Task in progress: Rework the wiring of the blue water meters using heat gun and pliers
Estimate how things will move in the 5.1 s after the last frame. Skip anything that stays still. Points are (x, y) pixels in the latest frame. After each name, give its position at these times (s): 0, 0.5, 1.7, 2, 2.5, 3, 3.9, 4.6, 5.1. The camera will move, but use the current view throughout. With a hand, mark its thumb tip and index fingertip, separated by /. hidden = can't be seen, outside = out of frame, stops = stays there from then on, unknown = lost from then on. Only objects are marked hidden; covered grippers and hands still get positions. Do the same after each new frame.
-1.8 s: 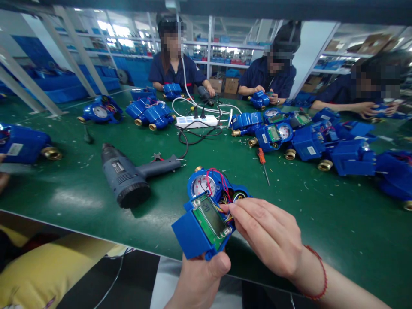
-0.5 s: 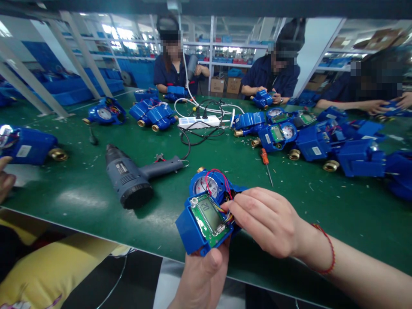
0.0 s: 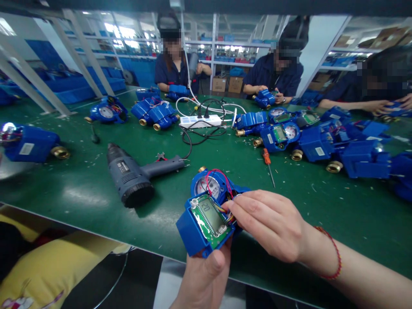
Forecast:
blue water meter with open display and wires: (210, 211) (214, 212) (208, 212) (210, 214) (207, 213) (212, 208) (211, 202) (211, 211) (211, 212)
left hand: (217, 248)/(215, 197) (210, 249)/(205, 210) (177, 272)/(193, 221) (180, 240)/(189, 214) (192, 238)/(188, 206) (191, 230)/(192, 200) (209, 242)/(185, 188) (212, 239)/(207, 215) (216, 237)/(218, 227)
right hand: (239, 221)/(229, 212) (258, 181)/(252, 184) (230, 197)/(231, 209) (235, 208)/(224, 212) (219, 221)/(229, 234) (223, 208)/(235, 226) (219, 214)/(233, 224) (226, 196)/(233, 208) (221, 205)/(226, 217)

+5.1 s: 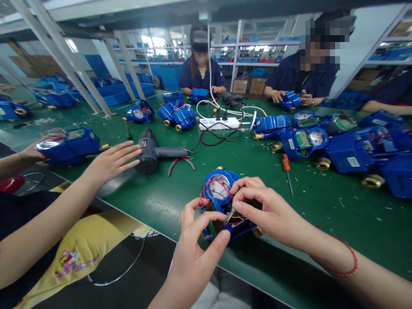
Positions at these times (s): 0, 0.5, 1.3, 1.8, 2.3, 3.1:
left hand: (226, 232)/(229, 223) (221, 213)/(224, 220) (220, 217)/(224, 220) (219, 216)/(223, 224) (216, 213)/(219, 221) (213, 211)/(217, 222)
right hand: (232, 204)/(237, 215) (236, 204)/(235, 215) (228, 213)/(227, 216) (225, 212)/(226, 219) (235, 209)/(231, 207) (236, 211)/(237, 219)

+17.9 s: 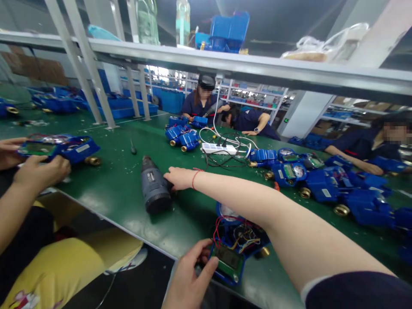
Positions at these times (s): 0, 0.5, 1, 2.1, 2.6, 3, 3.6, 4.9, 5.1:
blue water meter with open display and wires: (235, 240) (233, 230) (239, 226) stops
left hand: (215, 257)/(214, 242) (224, 259)/(221, 252) (240, 247)/(245, 250) (236, 241)/(240, 250) (244, 243)/(249, 255) (236, 240)/(242, 255) (244, 241)/(249, 252) (247, 253)/(252, 261) (246, 250)/(251, 260)
right hand: (169, 189)/(166, 181) (256, 244)/(250, 240) (255, 240)/(256, 244) (255, 243)/(255, 249) (256, 247)/(255, 251) (258, 246)/(257, 249) (259, 251)/(257, 256) (266, 236)/(269, 250) (276, 232)/(276, 245)

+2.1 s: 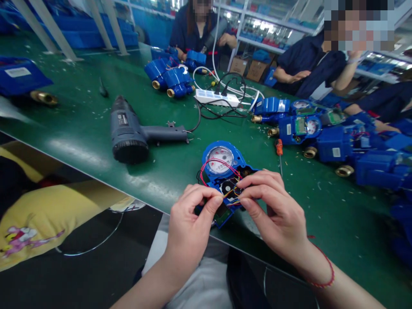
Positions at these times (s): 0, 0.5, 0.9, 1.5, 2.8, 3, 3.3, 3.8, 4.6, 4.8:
left hand: (219, 194)/(223, 204) (229, 197)/(233, 210) (220, 194)/(225, 209) (229, 195)/(233, 206) (231, 207)/(236, 215) (230, 205)/(235, 214) (231, 205)/(236, 211) (229, 205)/(236, 211) (228, 202)/(232, 211) (229, 198)/(232, 208)
right hand: (242, 198)/(241, 204) (243, 203)/(241, 207) (246, 201)/(244, 205) (246, 206)/(243, 212) (259, 192)/(259, 206) (274, 188)/(270, 202) (244, 208)/(236, 202) (286, 177)/(281, 189) (271, 178)/(267, 189) (235, 200)/(238, 203)

